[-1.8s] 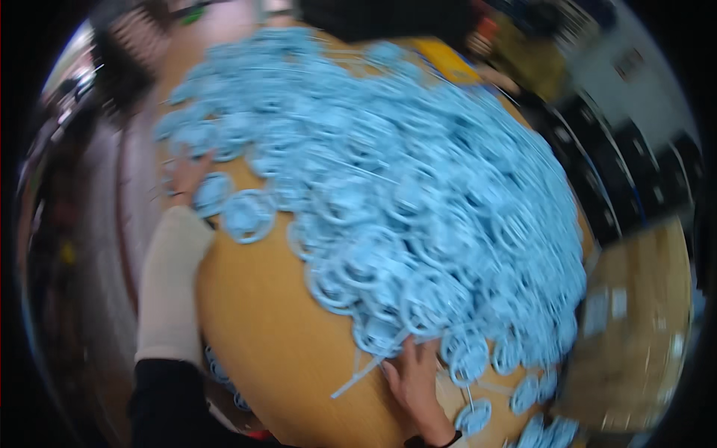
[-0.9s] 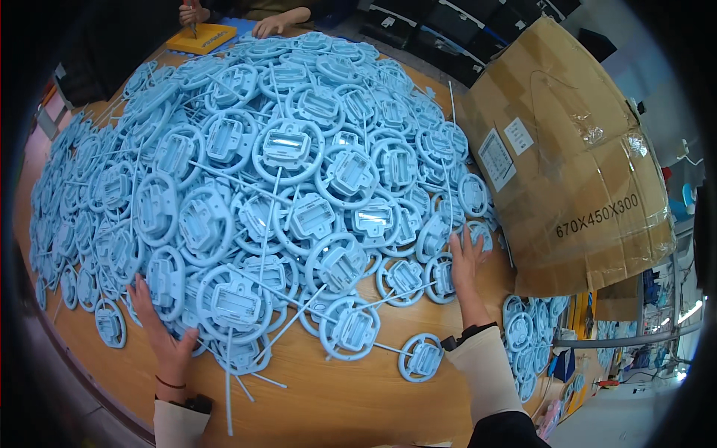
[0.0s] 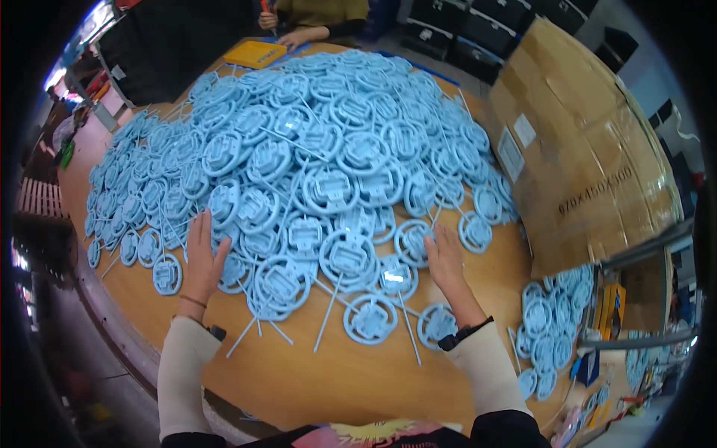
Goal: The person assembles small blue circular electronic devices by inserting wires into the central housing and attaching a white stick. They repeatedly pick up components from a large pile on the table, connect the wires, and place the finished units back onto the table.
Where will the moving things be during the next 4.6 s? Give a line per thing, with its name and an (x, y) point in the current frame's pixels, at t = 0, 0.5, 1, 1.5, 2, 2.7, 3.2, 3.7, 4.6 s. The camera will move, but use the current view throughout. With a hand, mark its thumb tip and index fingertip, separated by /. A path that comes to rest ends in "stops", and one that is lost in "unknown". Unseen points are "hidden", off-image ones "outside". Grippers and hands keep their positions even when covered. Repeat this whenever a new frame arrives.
white cable with red and blue wire leads: hidden (538, 438) (543, 443) outside (582, 447) outside (572, 447) (568, 440) (584, 447)
blue plastic wheel with stick: hidden (547, 382) (547, 382) (541, 376) (531, 404) (527, 406) (501, 407) hidden hidden
blue plastic wheel with stick: hidden (524, 384) (524, 384) (524, 384) (524, 384) (524, 384) (524, 384) (520, 386) (509, 414)
left hand: (230, 246)/(210, 215) (283, 325)/(281, 304) (486, 391)/(493, 379) (534, 385)/(541, 376) (521, 396)/(521, 388) (517, 402)/(518, 392) (493, 396)/(494, 389) (510, 394)/(518, 367) (497, 407)/(499, 397)
right hand: (425, 241)/(436, 224) (397, 318)/(420, 292) (495, 416)/(501, 410) (517, 443)/(517, 437) (543, 416)/(543, 413) (529, 417)/(530, 414) (517, 418)/(518, 414) (529, 396)/(530, 396) (530, 418)/(530, 414)

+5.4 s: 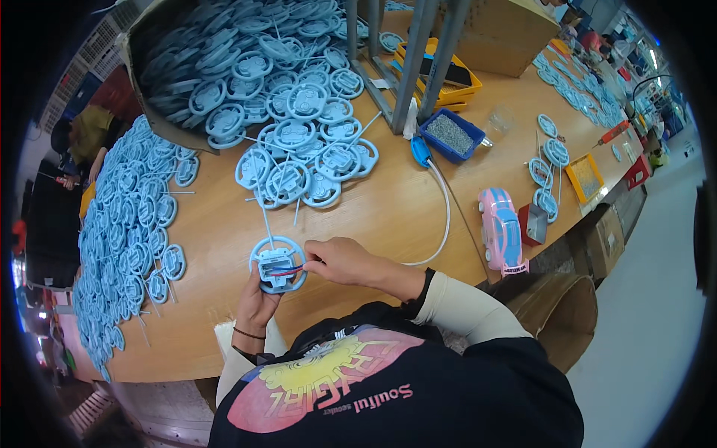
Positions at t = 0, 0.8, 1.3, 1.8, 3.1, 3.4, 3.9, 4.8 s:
white cable with red and blue wire leads: (435, 256) (448, 231) (436, 230) (436, 248) (446, 258) (451, 247) (453, 236) (441, 251)
blue plastic wheel with stick: (254, 169) (256, 166) (262, 243) (280, 256) (208, 234) (180, 229) stops
blue plastic wheel with stick: hidden hidden (283, 208) (283, 208) (283, 208) (283, 208) (290, 211) (284, 257)
left hand: (251, 262)/(270, 252) (272, 176)/(253, 163) (249, 240)/(257, 240) (258, 255)/(269, 249) (198, 246)/(212, 231) (272, 180)/(259, 173) (279, 195)/(278, 198) (262, 268)/(265, 251)
right hand: (308, 268)/(314, 261) (330, 242)/(339, 241) (311, 237)/(322, 233) (318, 258)/(328, 253) (325, 266)/(333, 261) (335, 249)/(343, 246) (336, 229)/(345, 229) (322, 262)/(332, 255)

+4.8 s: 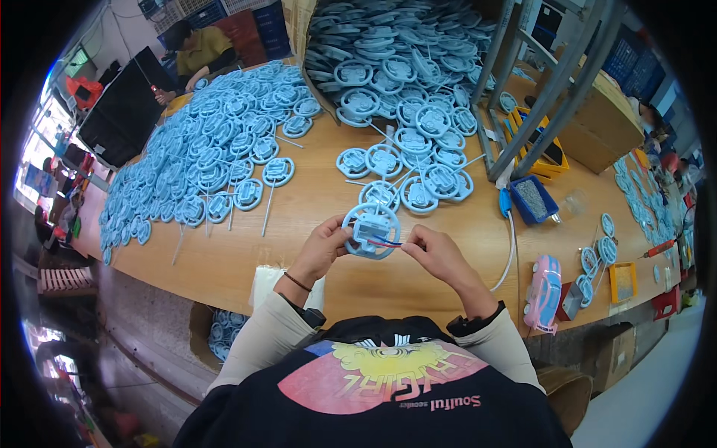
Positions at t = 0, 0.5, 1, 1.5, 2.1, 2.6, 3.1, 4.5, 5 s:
white cable with red and blue wire leads: (503, 279) (493, 292) (489, 292) (506, 283) (506, 272) (498, 276) (494, 286) (497, 268) (493, 285)
blue plastic wheel with stick: (379, 197) (379, 197) (379, 197) (379, 197) (371, 216) (366, 225) (365, 237) hidden hidden
blue plastic wheel with stick: (384, 160) (384, 160) (384, 160) (384, 160) (384, 160) (384, 160) (384, 160) (354, 227) (362, 239)
left hand: (349, 230)/(355, 218) (344, 233)/(358, 228) (343, 222)/(361, 221) (332, 185)/(335, 188) (359, 210)/(362, 213) (343, 224)/(354, 224) (341, 228)/(358, 227) (334, 221)/(341, 218) (335, 224)/(351, 230)
right hand: (405, 248)/(414, 247) (396, 257)/(404, 255) (391, 249)/(398, 249) (418, 234)/(424, 238) (403, 235)/(411, 237) (393, 243)/(401, 241) (388, 251)/(396, 251) (386, 244)/(393, 244) (386, 252)/(396, 252)

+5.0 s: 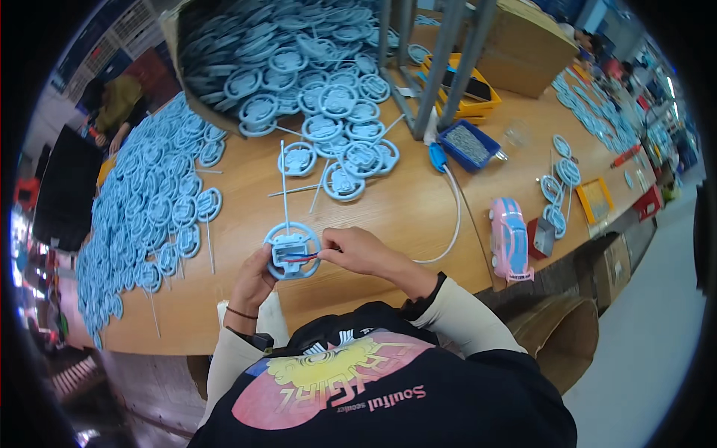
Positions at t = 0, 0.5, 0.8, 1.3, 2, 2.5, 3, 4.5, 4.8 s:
white cable with red and blue wire leads: (446, 253) (448, 254) (455, 240) (458, 238) (444, 246) (441, 260) (454, 254) (454, 226) (455, 232)
blue plastic wheel with stick: (292, 250) (256, 245) hidden hidden hidden hidden hidden hidden hidden
blue plastic wheel with stick: (297, 159) (297, 159) (297, 159) (277, 171) (290, 244) (293, 249) (224, 205) hidden hidden
blue plastic wheel with stick: (343, 181) (343, 181) (343, 181) (343, 181) (343, 181) (343, 181) (343, 181) (290, 206) (302, 221)
left hand: (264, 244)/(282, 243) (232, 239)/(246, 233) (220, 177)/(228, 171) (295, 183)/(288, 168) (271, 241)/(283, 235) (264, 242)/(285, 235) (206, 217)/(220, 203) (273, 213)/(280, 207) (280, 225)/(288, 216)
right hand: (321, 255)/(332, 251) (326, 256)/(335, 252) (337, 238)/(345, 236) (350, 229)/(359, 229) (322, 252)/(332, 247) (320, 259)/(330, 254) (341, 241)/(350, 240) (341, 216)/(349, 216) (337, 229)/(347, 228)

